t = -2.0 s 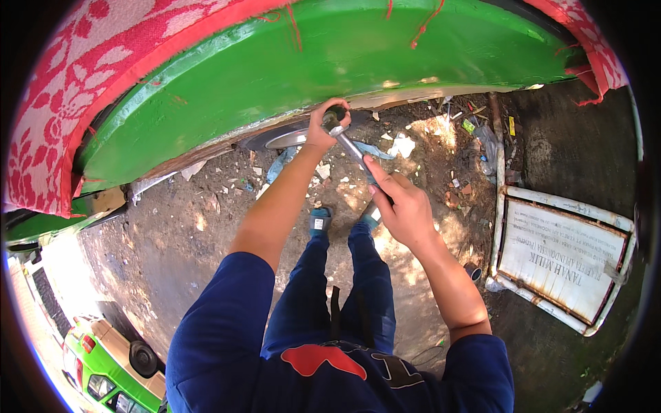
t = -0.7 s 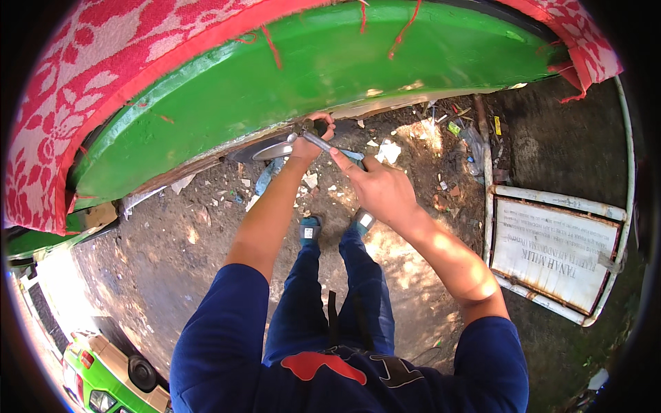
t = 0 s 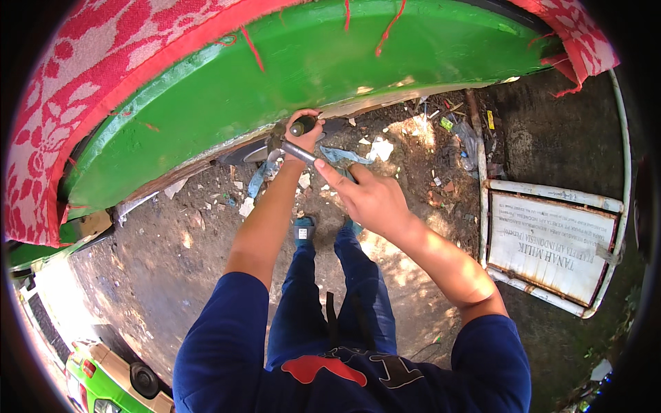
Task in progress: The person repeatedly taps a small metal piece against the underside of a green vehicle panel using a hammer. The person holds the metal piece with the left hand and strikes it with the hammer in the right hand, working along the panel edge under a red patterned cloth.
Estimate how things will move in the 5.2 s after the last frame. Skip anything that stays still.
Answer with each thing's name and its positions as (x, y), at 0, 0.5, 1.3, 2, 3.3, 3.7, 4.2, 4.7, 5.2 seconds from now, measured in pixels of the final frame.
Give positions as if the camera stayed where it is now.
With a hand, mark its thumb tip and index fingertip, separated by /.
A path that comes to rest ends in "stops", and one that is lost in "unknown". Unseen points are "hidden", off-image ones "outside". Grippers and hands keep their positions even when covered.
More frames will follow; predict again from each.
claw hammer with steel shaft: (313, 161) (311, 154) (362, 162) (394, 178) (383, 188) (367, 178) (348, 166) (354, 158) (356, 155)
dark-handled metal chisel: (303, 125) (300, 124) (322, 141) (323, 150) (332, 141) (329, 140) (327, 121) (327, 119) (330, 117)
left hand: (320, 123)/(315, 114) (316, 119)/(308, 114) (330, 142)/(329, 130) (327, 145)/(329, 134) (331, 141)/(337, 133) (331, 141)/(333, 130) (333, 131)/(332, 120) stops
right hand: (344, 181)/(321, 156) (341, 185)/(319, 159) (370, 190)/(365, 158) (394, 209)/(399, 181) (379, 214)/(387, 190) (362, 203)/(370, 180) (354, 201)/(361, 178) (359, 190)/(370, 163) (357, 185)/(365, 158)

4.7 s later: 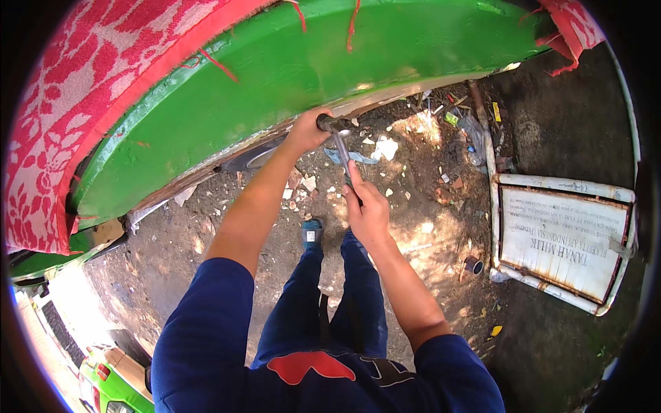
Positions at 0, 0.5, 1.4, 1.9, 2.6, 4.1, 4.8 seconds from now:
claw hammer with steel shaft: (346, 161) (349, 158) (377, 166) (385, 187) (388, 191) (331, 254) (318, 230)
dark-handled metal chisel: (323, 122) (327, 120) (321, 131) (318, 156) (311, 148) stops
left hand: (335, 132)/(333, 121) (334, 131)/(333, 120) (327, 140)/(328, 129) (318, 159)/(324, 147) (314, 154)/(321, 140) stops
right hand: (354, 193)/(362, 166) (352, 188)/(358, 160) (370, 193)/(381, 167) (377, 214)/(389, 191) (379, 223)/(390, 202) (312, 272)/(335, 258) (298, 249)/(323, 232)

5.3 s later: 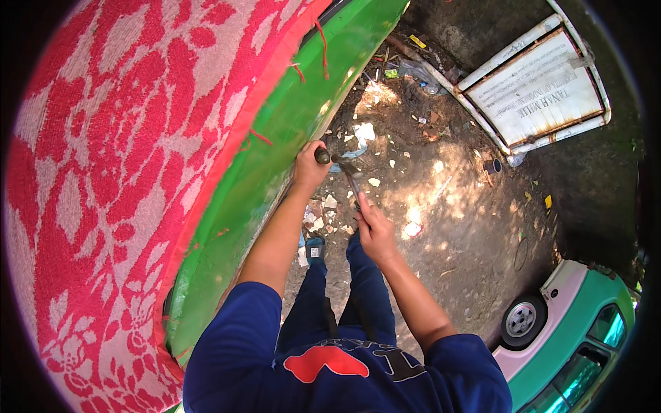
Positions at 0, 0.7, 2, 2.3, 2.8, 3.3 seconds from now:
claw hammer with steel shaft: (356, 192) (370, 196) (362, 196) (343, 182) stops
dark-handled metal chisel: (321, 155) (317, 188) (317, 160) (316, 158) (320, 154) (320, 154)
left hand: (330, 157)/(323, 147) (325, 189)/(322, 173) (324, 163)/(320, 150) (323, 160)/(320, 150) (328, 157)/(322, 148) (327, 154)/(321, 145)
right hand: (360, 214)/(363, 191) (371, 220)/(375, 197) (363, 220)/(368, 196) (349, 213)/(348, 189) (350, 213)/(347, 191) (351, 207)/(349, 184)

